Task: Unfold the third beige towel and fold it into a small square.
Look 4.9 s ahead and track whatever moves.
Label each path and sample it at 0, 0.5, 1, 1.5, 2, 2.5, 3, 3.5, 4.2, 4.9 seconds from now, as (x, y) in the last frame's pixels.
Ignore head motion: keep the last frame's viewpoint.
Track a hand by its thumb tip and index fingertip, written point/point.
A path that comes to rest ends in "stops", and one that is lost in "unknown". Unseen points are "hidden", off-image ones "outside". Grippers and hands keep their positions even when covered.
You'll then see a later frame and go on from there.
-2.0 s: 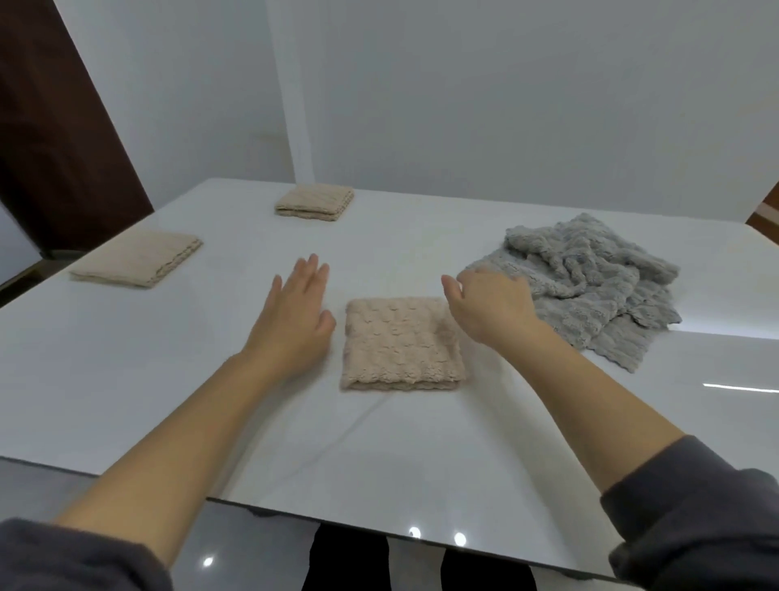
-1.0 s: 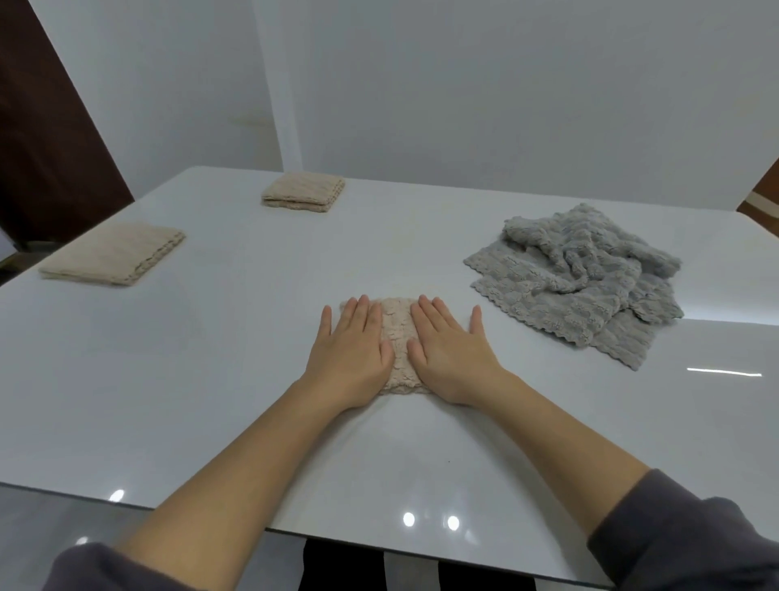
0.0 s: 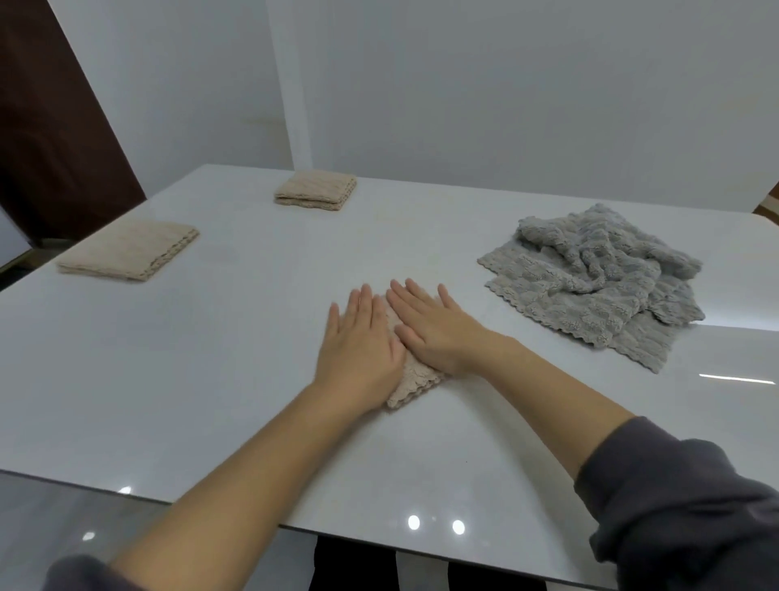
folded beige towel: (402, 347) (398, 346) (400, 346) (399, 339) (398, 343) (400, 340) (407, 341) (402, 337) (485, 190) (555, 196)
left hand: (393, 327)/(374, 288) (393, 335)/(374, 295) (370, 324)/(337, 281) (377, 348)/(337, 314) (362, 330)/(348, 291) (396, 336)/(384, 294) (389, 331)/(344, 304) (373, 314)/(365, 313) (446, 199)/(457, 189) (524, 209)/(517, 187)
right hand: (400, 322)/(391, 288) (403, 328)/(394, 291) (425, 307)/(412, 270) (440, 321)/(443, 291) (442, 321)/(442, 290) (408, 336)/(405, 297) (430, 332)/(451, 303) (427, 326)/(454, 284) (504, 181)/(501, 189) (579, 189)/(573, 199)

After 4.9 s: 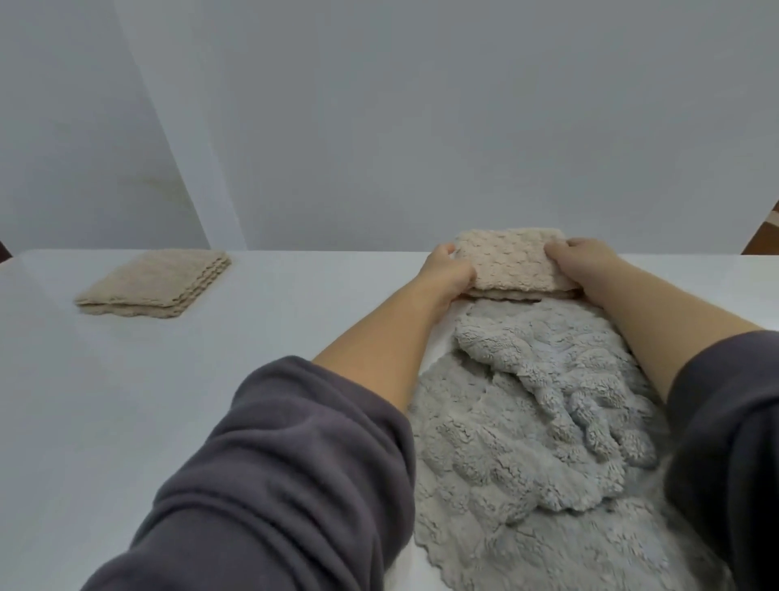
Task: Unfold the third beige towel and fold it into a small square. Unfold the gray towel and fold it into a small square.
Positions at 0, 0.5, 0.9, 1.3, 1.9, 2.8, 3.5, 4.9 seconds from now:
folded beige towel: (515, 262) (512, 294) (546, 280) (539, 280) (535, 283) (543, 285) stops
gray textured towel: (545, 433) (545, 433) (545, 433) (601, 502) outside (184, 539) outside hidden
pile of gray towels: outside outside outside outside outside (357, 561) outside hidden
left hand: (468, 289)/(457, 252) (483, 311)/(471, 288) (483, 300)/(460, 267) (536, 347)/(510, 333) (447, 417)/(469, 407) (195, 382)/(228, 368) (78, 351)/(102, 340) outside
right hand: (550, 246)/(543, 260) (552, 290)/(564, 295) (587, 262)/(594, 280) (581, 263)/(594, 270) (571, 329)/(559, 284) (446, 341)/(431, 293) (183, 370)/(192, 409) outside/(549, 22)

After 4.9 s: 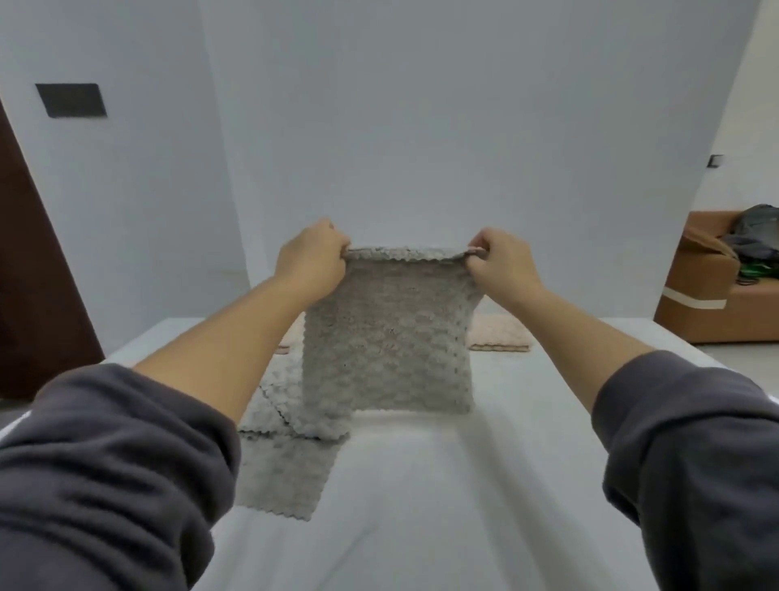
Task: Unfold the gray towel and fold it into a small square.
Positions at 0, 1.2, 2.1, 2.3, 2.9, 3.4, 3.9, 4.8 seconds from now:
gray textured towel: (389, 334) (425, 481) (432, 485) (435, 484) (435, 485) (437, 483) (433, 473) (419, 458)
left hand: (330, 255)/(336, 262) (391, 427)/(382, 405) (398, 423)/(384, 396) (376, 426)/(356, 394) (377, 534)/(356, 470) (387, 557)/(378, 560) (343, 549)/(352, 541) (334, 429)/(327, 447)
right hand: (476, 254)/(470, 257) (439, 440)/(450, 409) (451, 419)/(456, 395) (485, 417)/(499, 395) (497, 503)/(499, 459) outside/(461, 553) (516, 538)/(501, 535) (483, 419)/(483, 422)

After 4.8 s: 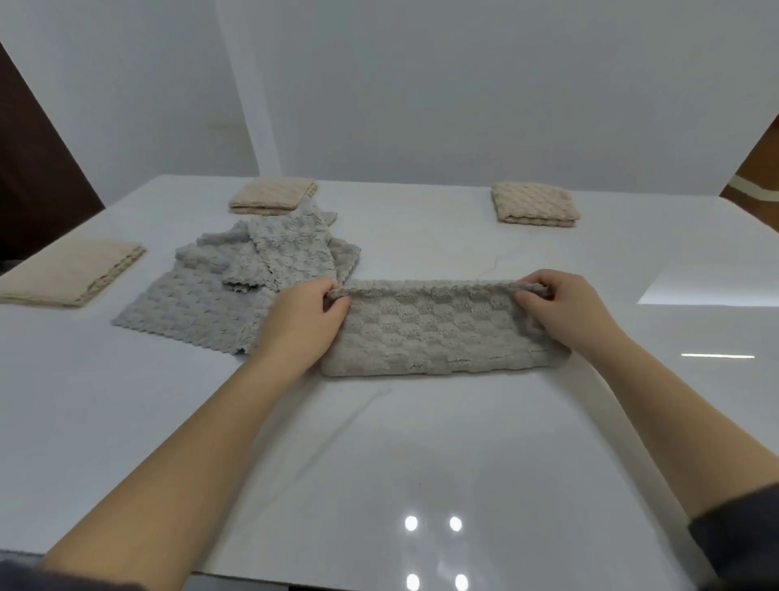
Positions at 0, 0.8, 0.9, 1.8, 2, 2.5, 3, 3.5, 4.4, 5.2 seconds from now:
gray textured towel: (438, 329) (439, 324) (440, 324) (392, 408) (384, 405) stops
left hand: (345, 293)/(338, 311) (355, 284)/(356, 275) (354, 290)/(356, 283) (260, 349)/(243, 395) (268, 355)/(244, 368) (360, 401)/(332, 342) (312, 412)/(290, 351) (310, 414)/(285, 352) (324, 436)/(297, 363) (363, 416)/(340, 350)
right hand: (517, 293)/(515, 296) (509, 296)/(507, 289) (511, 298)/(513, 287) (473, 317)/(499, 346) (464, 308)/(477, 302) (407, 374)/(407, 322) (338, 409)/(332, 352) (429, 374)/(428, 323) (437, 368)/(445, 322) (401, 395)/(403, 335)

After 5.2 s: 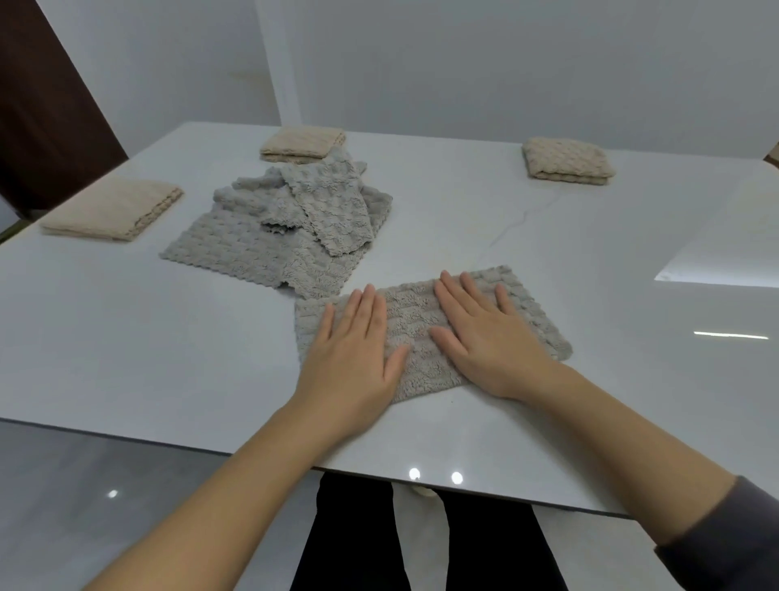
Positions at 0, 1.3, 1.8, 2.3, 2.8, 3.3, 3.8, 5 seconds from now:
gray textured towel: (416, 340) (396, 345) (406, 343) (398, 344) (404, 393) (403, 394) (410, 325) (425, 329)
left hand: (402, 341)/(378, 287) (316, 340)/(298, 328) (320, 399)/(354, 364) (350, 376)/(347, 360) (357, 463)/(383, 378) (360, 431)/(389, 381) (363, 284)/(348, 314) (428, 298)/(424, 262)
right hand: (437, 326)/(436, 276) (495, 319)/(486, 279) (496, 310)/(448, 265) (436, 394)/(405, 342) (449, 434)/(413, 391) (450, 415)/(416, 384) (446, 300)/(450, 312) (453, 300)/(462, 301)

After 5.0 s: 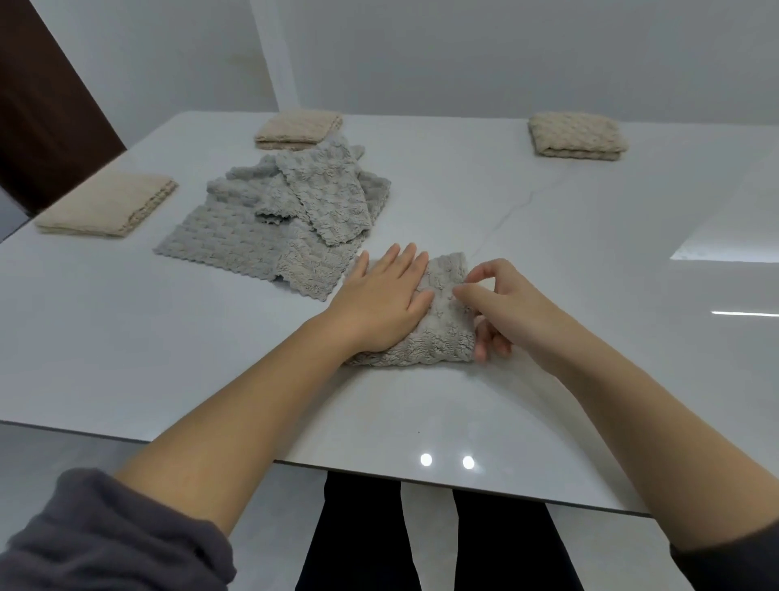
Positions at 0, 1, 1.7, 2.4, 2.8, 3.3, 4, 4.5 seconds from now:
gray textured towel: (426, 319) (419, 316) (395, 321) (395, 322) (394, 322) (392, 321) (397, 319) (410, 325)
left hand: (428, 287)/(424, 248) (409, 265)/(403, 230) (335, 310)/(341, 300) (376, 325)/(371, 316) (376, 337)/(389, 310) (334, 310)/(330, 296) (391, 309)/(377, 262) (307, 301)/(301, 234)
right hand: (454, 288)/(464, 289) (464, 260)/(459, 257) (371, 286)/(379, 244) (372, 285)/(378, 247) (374, 282)/(377, 248) (375, 281)/(378, 245) (398, 299)/(401, 254) (453, 254)/(457, 244)

